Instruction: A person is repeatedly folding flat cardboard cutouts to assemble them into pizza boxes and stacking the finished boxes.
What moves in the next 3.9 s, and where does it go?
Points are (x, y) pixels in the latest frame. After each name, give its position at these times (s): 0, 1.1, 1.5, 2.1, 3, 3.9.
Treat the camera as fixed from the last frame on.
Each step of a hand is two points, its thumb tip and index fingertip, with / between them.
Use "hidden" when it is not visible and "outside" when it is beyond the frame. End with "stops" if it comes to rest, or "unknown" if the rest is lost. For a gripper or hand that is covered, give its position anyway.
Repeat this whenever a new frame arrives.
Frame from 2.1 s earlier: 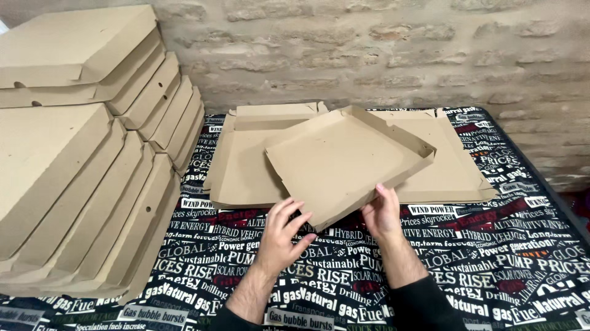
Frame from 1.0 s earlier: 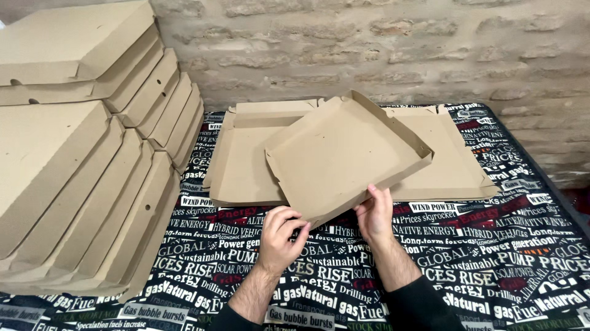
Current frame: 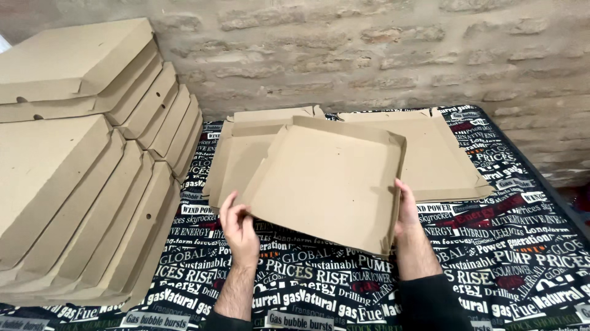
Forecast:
brown cardboard pizza box lid: (327, 184) (344, 163) (340, 160) (409, 131) (285, 94) (238, 137)
left hand: (247, 218)/(251, 217) (309, 231)/(303, 225) (311, 230)/(307, 225) (231, 218)/(216, 200) (230, 219)/(222, 213) (233, 220)/(224, 216)
right hand: (390, 177)/(379, 181) (371, 185)/(371, 177) (366, 187)/(367, 186) (435, 167)/(432, 157) (311, 133)/(318, 108) (264, 148)/(261, 130)

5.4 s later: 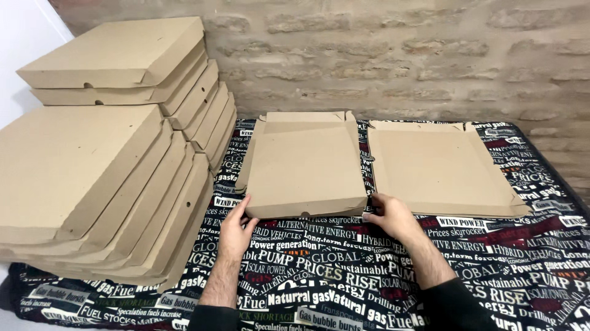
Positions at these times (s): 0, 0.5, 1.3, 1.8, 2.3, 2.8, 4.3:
brown cardboard pizza box lid: (305, 170) (306, 170) (297, 166) (314, 178) (313, 182) (51, 143) (65, 148)
brown cardboard pizza box base: hidden hidden hidden (321, 240) (301, 251) hidden hidden
left hand: (256, 221)/(248, 195) (259, 224)/(250, 197) (244, 213)/(231, 200) (265, 211)/(250, 209) (267, 216)/(256, 204) outside (316, 201)/(317, 191)
right hand: (361, 220)/(374, 195) (368, 204)/(364, 199) (351, 213)/(358, 204) (379, 188)/(373, 202) (399, 186)/(383, 198) (372, 191)/(366, 204) (350, 215)/(353, 221)

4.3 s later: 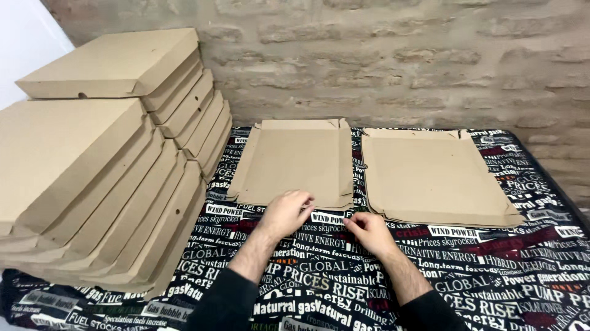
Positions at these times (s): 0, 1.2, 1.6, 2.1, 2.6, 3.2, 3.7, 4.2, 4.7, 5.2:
brown cardboard pizza box base: (295, 164) (331, 187) (339, 196) (336, 193) (340, 191) (338, 187) (324, 196) (361, 185) stops
left hand: (311, 208)/(312, 198) (314, 214)/(312, 214) (317, 255)/(310, 242) (310, 250)/(309, 248) (321, 240)/(320, 234) (325, 238)/(318, 231) (257, 215)/(250, 217) (307, 236)/(308, 211) (303, 229)/(300, 225) (309, 230)/(307, 225)
right hand: (345, 222)/(348, 229) (369, 209)/(393, 180) (350, 219)/(364, 202) (352, 230)/(358, 196) (344, 232)/(355, 201) (350, 224)/(357, 200) (369, 213)/(400, 178) (362, 210)/(351, 199) (364, 215)/(354, 195) (356, 214)/(348, 204)

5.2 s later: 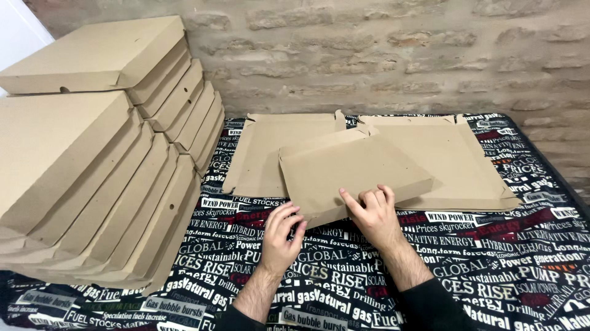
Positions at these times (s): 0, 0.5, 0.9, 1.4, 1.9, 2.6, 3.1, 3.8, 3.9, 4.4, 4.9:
brown cardboard pizza box base: (352, 175) (343, 171) (325, 174) (340, 183) (344, 177) (326, 184) (338, 178) (350, 178) stops
left hand: (305, 222)/(303, 217) (297, 218)/(292, 209) (258, 216)/(254, 214) (263, 205)/(243, 187) (306, 233)/(295, 209) (255, 212)/(257, 219) (263, 211)/(243, 193) (295, 225)/(291, 224) (296, 225)/(292, 224) (298, 224)/(296, 222) (308, 228)/(300, 214)
right hand: (353, 204)/(344, 194) (358, 206)/(356, 182) (375, 198)/(423, 170) (373, 194)/(367, 185) (340, 208)/(330, 199) (380, 202)/(399, 168) (357, 201)/(349, 194) (351, 204)/(341, 195) (348, 206)/(338, 198) (345, 207)/(333, 203) (342, 209)/(334, 203)

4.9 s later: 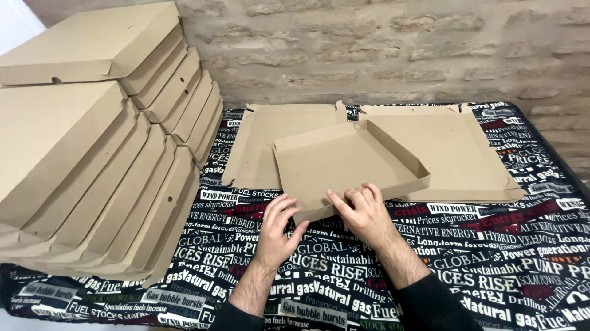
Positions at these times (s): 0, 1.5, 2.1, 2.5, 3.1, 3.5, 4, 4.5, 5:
brown cardboard pizza box base: (348, 168) (290, 166) (295, 165) stops
brown cardboard pizza box lid: (446, 151) (437, 152) (438, 147) (436, 141) (457, 174) (459, 176) (465, 175) (458, 175) (409, 158)
left hand: (308, 220)/(299, 207) (321, 220)/(329, 211) (336, 229)/(339, 223) (334, 226)/(335, 221) (372, 211)/(370, 206) (380, 205)/(380, 204) (380, 205)/(389, 200) (381, 203)/(380, 196) (309, 194)/(306, 188)
right hand: (343, 201)/(334, 195) (394, 202)/(397, 187) (397, 198)/(403, 190) (432, 181)/(428, 179) (425, 206)/(430, 205) (417, 207)/(424, 206) (415, 208)/(422, 207) (403, 215)/(407, 217) (428, 194)/(422, 190)

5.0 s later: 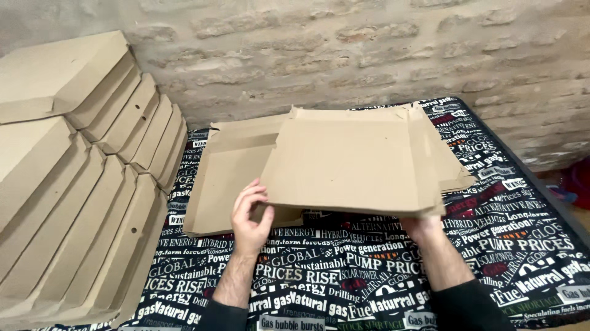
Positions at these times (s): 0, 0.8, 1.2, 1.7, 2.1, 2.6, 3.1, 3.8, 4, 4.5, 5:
brown cardboard pizza box lid: (350, 161) (332, 164) (341, 162) (338, 164) (338, 160) (339, 162) (340, 158) (324, 162) (322, 171) (316, 183) (346, 157)
left hand: (274, 205)/(270, 200) (252, 203)/(239, 186) (304, 224)/(300, 209) (306, 230)/(301, 232) (307, 226)/(305, 227) (303, 225)/(300, 227) (306, 227)/(303, 227) (264, 205)/(253, 194) (244, 208)/(241, 195) (244, 207)/(246, 191) (314, 231)/(305, 206)
right hand: (387, 190)/(383, 186) (378, 175)/(381, 185) (369, 183)/(371, 179) (370, 182)/(371, 179) (367, 184)/(369, 180) (368, 184)/(369, 179) (366, 187)/(369, 181) (388, 191)/(363, 160) (427, 174)/(380, 161) (376, 179)/(370, 175) (369, 187)/(372, 184)

